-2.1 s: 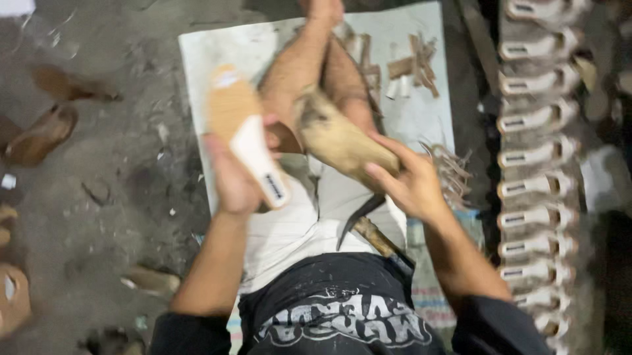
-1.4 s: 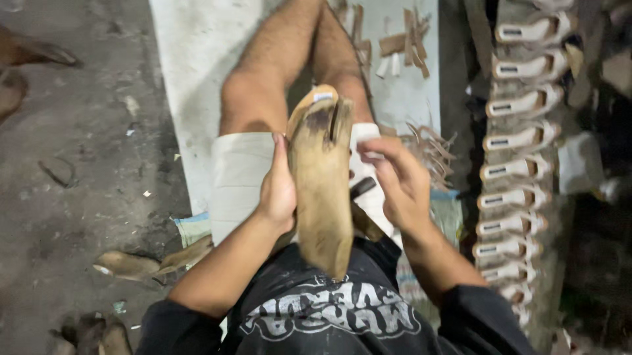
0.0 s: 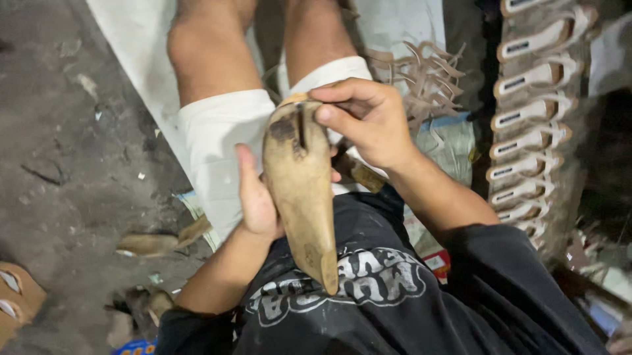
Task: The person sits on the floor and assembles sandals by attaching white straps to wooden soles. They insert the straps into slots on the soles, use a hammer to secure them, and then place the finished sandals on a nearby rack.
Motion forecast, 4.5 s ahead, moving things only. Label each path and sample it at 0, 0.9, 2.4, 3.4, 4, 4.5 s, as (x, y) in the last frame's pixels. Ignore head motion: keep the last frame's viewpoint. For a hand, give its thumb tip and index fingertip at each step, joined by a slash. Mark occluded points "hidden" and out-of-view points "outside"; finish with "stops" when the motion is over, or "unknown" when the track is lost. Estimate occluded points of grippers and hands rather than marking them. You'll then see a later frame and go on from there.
wooden shoe last: (300, 192) (291, 152) (292, 158) (287, 164) stops
tan and white sandal insole: (294, 100) (268, 81) (275, 78) (266, 81) (268, 80) (260, 76)
V-shaped white strap: hidden hidden (461, 91) (434, 113) (437, 89) (325, 82)
left hand: (233, 146)/(319, 136) (276, 118)/(268, 99) (276, 119)/(271, 94) (269, 124)/(262, 96) stops
right hand: (326, 113)/(320, 94) (405, 54)/(407, 53) (451, 96)/(444, 96) (438, 97)/(430, 93) (440, 74)/(436, 60) (350, 110)/(351, 75)

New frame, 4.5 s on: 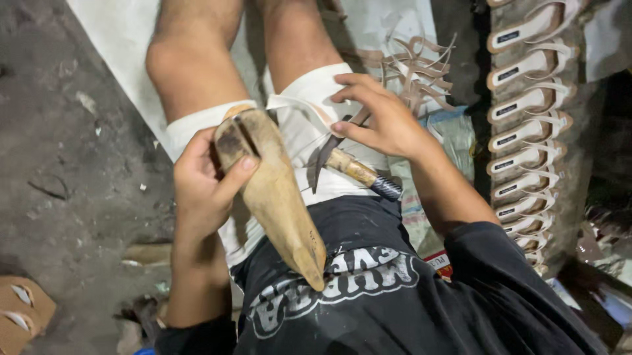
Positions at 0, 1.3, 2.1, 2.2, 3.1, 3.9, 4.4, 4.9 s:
wooden shoe last: (272, 192) (276, 208) (285, 198) (286, 201) (267, 196) (273, 183) (263, 160) (250, 144)
tan and white sandal insole: (237, 110) (258, 115) (272, 108) (274, 113) (239, 115) (240, 107) (224, 97) (222, 106)
V-shaped white strap: (304, 108) (277, 169) (284, 159) (286, 162) (261, 160) (265, 155) (249, 134) (242, 132)
left hand: (251, 158)/(240, 127) (273, 187)/(262, 127) (278, 173)/(270, 126) (282, 175)/(273, 127) (257, 173)/(242, 130) (259, 162)/(242, 126) (240, 135)/(226, 114) (233, 134)/(220, 112)
right hand: (331, 135)/(330, 100) (310, 187)/(302, 162) (324, 119)/(311, 108) (316, 121)/(310, 101) (314, 222)/(298, 212) (335, 188)/(319, 183) outside outside

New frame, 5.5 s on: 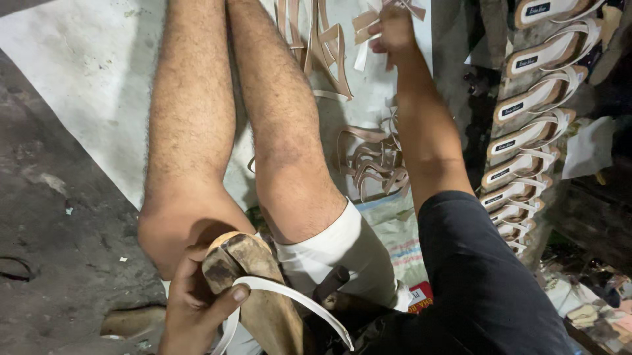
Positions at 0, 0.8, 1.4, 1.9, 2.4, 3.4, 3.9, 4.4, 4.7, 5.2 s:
wooden shoe last: (262, 306) (266, 310) outside outside outside outside outside outside outside outside
tan and white sandal insole: (223, 240) (228, 243) (248, 299) outside outside outside outside outside outside outside
V-shaped white strap: (252, 283) (258, 285) (281, 332) outside outside outside outside outside outside outside
straight white strap: (403, 10) (394, 13) (469, 251) outside outside outside outside outside outside outside
left hand: (244, 289)/(227, 251) (250, 290)/(231, 257) (280, 341)/(256, 305) outside outside outside outside outside/(274, 354) outside outside/(282, 353)
right hand: (381, 9)/(376, 17) (367, 9)/(358, 24) (536, 229)/(545, 215) outside outside outside outside outside outside outside

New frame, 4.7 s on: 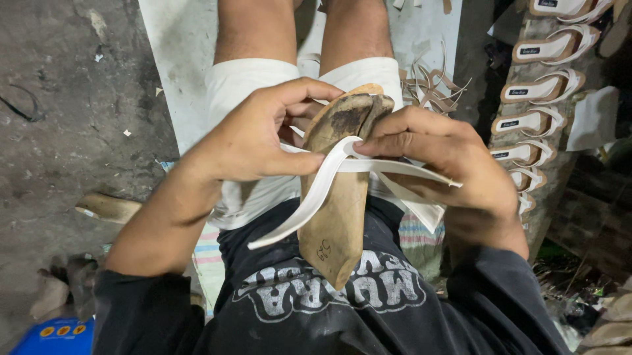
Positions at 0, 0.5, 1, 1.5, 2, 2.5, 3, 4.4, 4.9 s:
tan and white sandal insole: (338, 101) (344, 98) (342, 90) (334, 100) (331, 101) (329, 90) (325, 104) (333, 119) (352, 119)
V-shaped white strap: (348, 145) (352, 140) (348, 138) (348, 154) (347, 150) (347, 139) (324, 158) (329, 165) (348, 160)
straight white strap: (360, 166) (367, 155) (366, 151) (361, 155) (357, 153) (355, 150) (346, 168) (348, 171) (353, 176)
left hand: (322, 162)/(345, 99) (321, 158)/(342, 98) (318, 157)/(339, 96) (323, 156)/(341, 98) (327, 147)/(340, 99) (334, 161)/(330, 96) (310, 171)/(318, 113) (315, 175)/(322, 117) (339, 174)/(353, 120)
right hand: (375, 178)/(354, 143) (375, 165)/(375, 132) (368, 168)/(392, 110) (370, 156)/(366, 145) (362, 155)/(369, 150) (386, 147)/(393, 140) (375, 150)/(379, 146) (375, 142)/(378, 128) (372, 179)/(358, 149)

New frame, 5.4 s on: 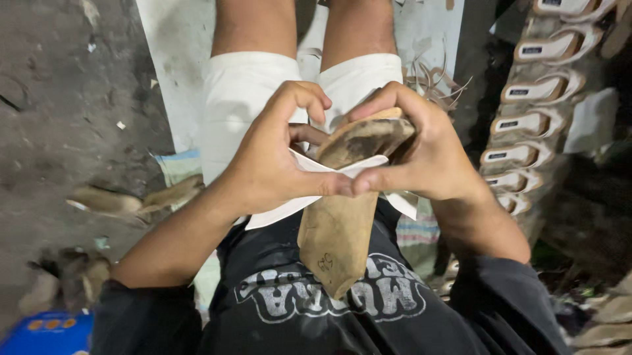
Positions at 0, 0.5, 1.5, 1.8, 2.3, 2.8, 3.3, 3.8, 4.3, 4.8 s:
wooden shoe last: (344, 205) (349, 218) (343, 245) (356, 213) (336, 178) (337, 188) (325, 195) (364, 193) (358, 195) (375, 204)
tan and white sandal insole: (360, 119) (376, 137) (324, 207) (376, 130) (345, 82) (351, 100) (331, 111) (352, 122) (323, 192) (347, 201)
V-shaped white strap: (341, 176) (348, 187) (352, 239) (356, 180) (342, 143) (342, 159) (327, 172) (376, 151) (368, 158) (379, 170)
straight white strap: (341, 172) (335, 165) (348, 208) (347, 158) (328, 143) (343, 171) (346, 174) (356, 136) (362, 134) (393, 140)
left hand: (350, 188)/(325, 115) (331, 159)/(325, 149) (365, 174)/(417, 167) (336, 141)/(353, 135) (315, 175)/(310, 180) (313, 155)/(296, 129) (344, 152)/(360, 118) (364, 173)/(331, 131) (327, 178)/(315, 182) (332, 175)/(340, 183)
right hand: (360, 186)/(357, 116) (371, 179)/(387, 131) (394, 211)/(397, 175) (375, 142)/(385, 128) (375, 158)/(377, 168) (380, 179)/(392, 192) (369, 190)/(385, 192) (376, 102)/(389, 104) (390, 83)/(400, 97) (427, 99)/(431, 108)

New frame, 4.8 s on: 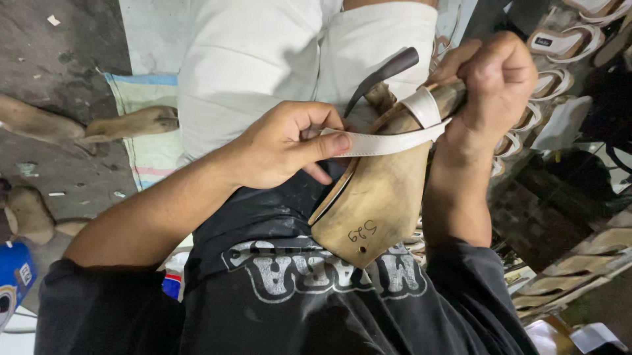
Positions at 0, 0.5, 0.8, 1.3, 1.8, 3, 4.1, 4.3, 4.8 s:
wooden shoe last: (383, 179) (395, 207) (434, 236) (397, 164) (300, 99) (295, 176) outside outside outside
tan and white sandal insole: (351, 170) (385, 172) (424, 217) (425, 120) (343, 104) (290, 158) outside outside outside
V-shaped white strap: (400, 142) (413, 186) (401, 257) (430, 123) (317, 77) (317, 230) outside outside outside
straight white strap: (423, 108) (452, 146) (483, 222) (435, 91) (318, 47) (336, 131) outside outside outside
cobbler's hammer with wooden handle: (381, 96) (381, 96) (381, 96) (381, 96) (381, 96) (381, 96) (412, 118) (399, 116) (413, 55)
left hand: (344, 138)/(346, 147) (362, 179)/(356, 179) (368, 235)/(361, 197) (404, 168)/(418, 70) (307, 107)/(321, 44) (340, 156)/(419, 21) outside outside outside
right hand: (489, 66)/(477, 79) (555, 126)/(530, 103) (586, 198)/(575, 178) (531, 116)/(571, 77) (387, 129)/(390, 138) (372, 218)/(300, 135) (375, 121)/(406, 86) (397, 147)/(410, 114) (410, 87)/(381, 87)

